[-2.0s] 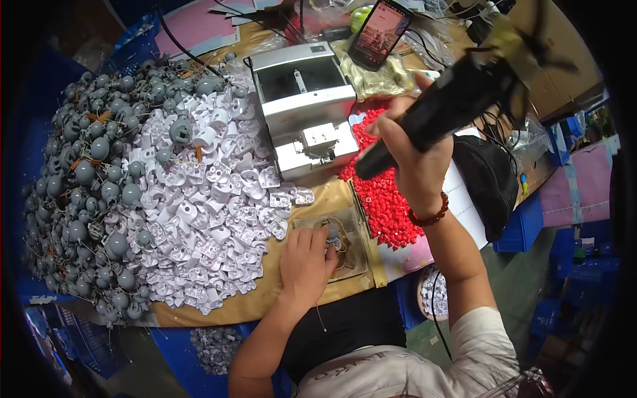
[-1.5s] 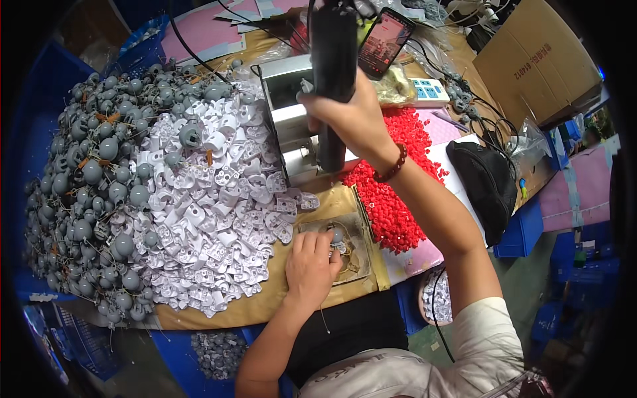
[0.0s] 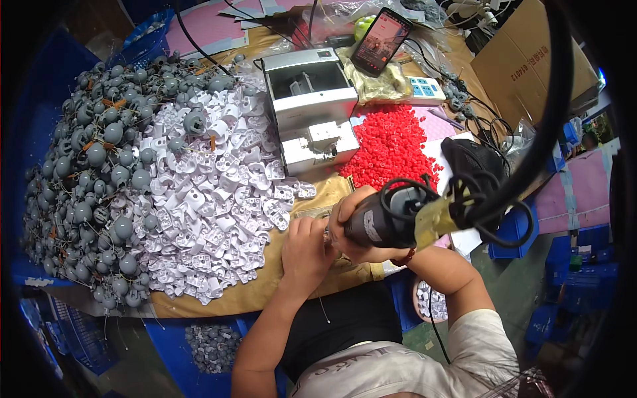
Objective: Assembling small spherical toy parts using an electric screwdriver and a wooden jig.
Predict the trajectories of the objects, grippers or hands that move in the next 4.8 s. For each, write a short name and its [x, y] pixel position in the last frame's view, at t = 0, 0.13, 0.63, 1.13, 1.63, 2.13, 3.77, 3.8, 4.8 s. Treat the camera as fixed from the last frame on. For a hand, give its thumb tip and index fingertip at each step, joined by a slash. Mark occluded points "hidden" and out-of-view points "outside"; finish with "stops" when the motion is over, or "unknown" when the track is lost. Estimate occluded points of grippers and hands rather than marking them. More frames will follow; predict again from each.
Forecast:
black electric screwdriver: [383, 219] [379, 203] [385, 125] [376, 128] stops
gray spherical toy part with string: [327, 235] [326, 234] [334, 229] [335, 232] [299, 290] hidden hidden hidden hidden
gray spherical toy part with string: [194, 123] [194, 123] [194, 123] [194, 123] [194, 123] [194, 123] [178, 123] [176, 121] [322, 274]
left hand: [329, 244]/[326, 222] [328, 242]/[325, 222] [329, 244]/[326, 225] [329, 245]/[327, 228] [287, 298]/[290, 289] [249, 307]/[249, 294] [193, 137]/[199, 126] [190, 134]/[195, 124] [332, 280]/[323, 259]
right hand: [334, 247]/[336, 228] [333, 229]/[339, 208] [375, 123]/[379, 117] [337, 228]/[335, 219] [369, 189]/[364, 184] [377, 196]/[372, 192] [340, 250]/[330, 239] stops

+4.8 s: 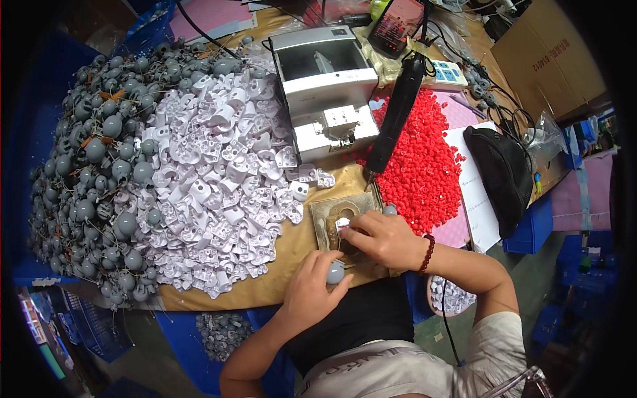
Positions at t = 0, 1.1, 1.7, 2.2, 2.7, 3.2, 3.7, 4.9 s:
black electric screwdriver: [396, 113] [396, 113] [396, 113] [396, 113] [396, 113] [396, 112] [429, 52] [353, 67]
gray spherical toy part with string: [335, 271] [312, 249] [372, 195] [346, 217] [349, 213] [348, 217] [347, 223] [344, 223]
left hand: [346, 277]/[337, 254] [345, 262]/[342, 230] [341, 253]/[342, 229] [338, 253]/[341, 235] [343, 238]/[342, 211] stops
right hand: [359, 246]/[349, 234] [389, 235]/[371, 218] [376, 204]/[368, 180] [343, 228]/[356, 212] [343, 228]/[346, 194] [383, 112]/[398, 93] [360, 66]/[378, 20] [315, 98]/[324, 63]

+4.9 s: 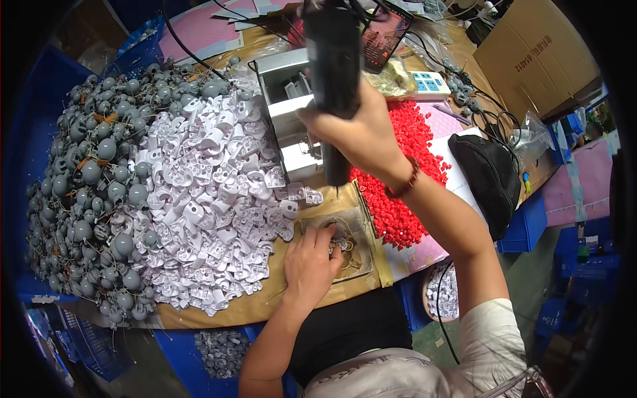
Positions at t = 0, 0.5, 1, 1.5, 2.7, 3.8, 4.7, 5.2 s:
black electric screwdriver: [335, 90] [387, 182] [392, 228] [393, 228] [422, 169] [377, 132] [377, 126] [377, 126]
gray spherical toy part with string: [335, 237] [337, 239] [333, 244] [336, 240] [340, 237] [338, 235] [314, 267] hidden
left hand: [335, 250]/[331, 230] [333, 252]/[330, 236] [337, 254]/[334, 232] [336, 250]/[333, 229] [339, 253]/[332, 231] [332, 252]/[329, 234] [305, 281]/[304, 267] [236, 340]/[236, 325]
right hand: [300, 121]/[309, 86] [337, 220]/[341, 159] [342, 249]/[339, 228] [339, 251]/[338, 227] [372, 169]/[416, 99] [371, 133]/[376, 116] [338, 208]/[332, 209] [332, 192]/[337, 188]

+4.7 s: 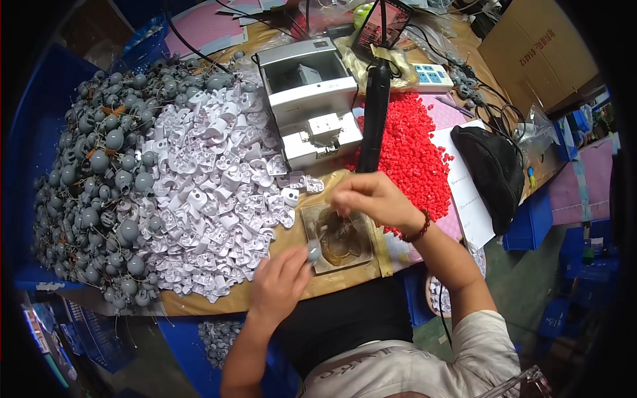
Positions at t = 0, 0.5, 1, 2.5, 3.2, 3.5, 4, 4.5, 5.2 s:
gray spherical toy part with string: hidden hidden hidden hidden hidden hidden hidden [92, 109] [300, 206]
left hand: [305, 268]/[303, 253] [237, 326]/[237, 312] [307, 192]/[311, 181] [207, 155]/[212, 130] [169, 119]/[178, 97] [211, 133]/[205, 114] [140, 122]/[142, 111] [86, 93]/[85, 89] [273, 197]/[267, 185]
right hand: [337, 195]/[332, 196] [334, 181]/[338, 178] [338, 180]/[337, 174] [351, 202]/[350, 196] [348, 193]/[345, 189] [348, 196]/[347, 194] [353, 197]/[351, 193] [350, 199]/[348, 195] [317, 221]/[311, 153]

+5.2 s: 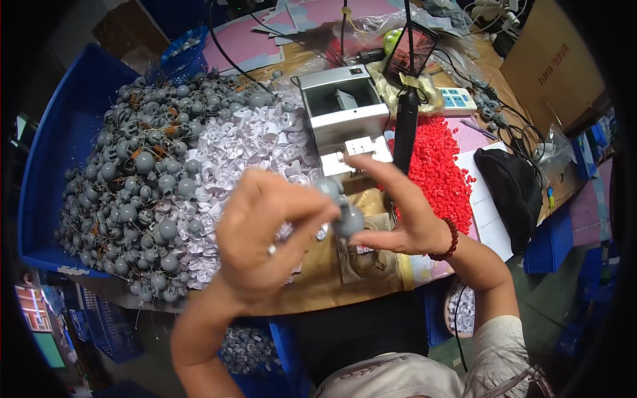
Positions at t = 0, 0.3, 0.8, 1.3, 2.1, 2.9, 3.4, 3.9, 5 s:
gray spherical toy part with string: [343, 217] [350, 271] [371, 339] [353, 330] [354, 280] [336, 260] [388, 219] [367, 234] [368, 235]
left hand: [320, 209]/[319, 198] [341, 294]/[326, 262] [386, 342]/[393, 302] [377, 333]/[374, 317] [364, 278]/[355, 268] [362, 272]/[362, 247] [360, 266]/[363, 246] [359, 265]/[363, 252] [365, 250]/[364, 232]
right hand: [353, 233]/[351, 174] [369, 276]/[362, 276] [407, 336]/[400, 344] [378, 325]/[357, 297] [378, 261]/[367, 249] [395, 256]/[379, 244] [389, 230]/[382, 211] [368, 244]/[376, 230] [396, 146]/[404, 133]

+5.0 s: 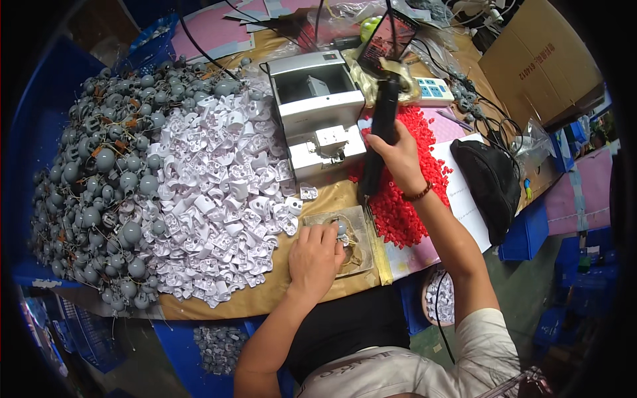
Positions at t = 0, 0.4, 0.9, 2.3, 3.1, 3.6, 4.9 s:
black electric screwdriver: [379, 137] [402, 68] [367, 118] [402, 206] [390, 129] [381, 125] [381, 125]
left hand: [337, 245]/[336, 227] [336, 247]/[333, 227] [337, 246]/[333, 228] [334, 246]/[333, 227] [339, 249]/[335, 234] [338, 251]/[336, 235] [304, 200]/[305, 193]
right hand: [368, 135]/[377, 122] [343, 83]/[359, 65] [322, 156]/[333, 125] [343, 232]/[343, 211] [381, 138]/[393, 115] [345, 216]/[346, 212] [329, 191]/[330, 187]

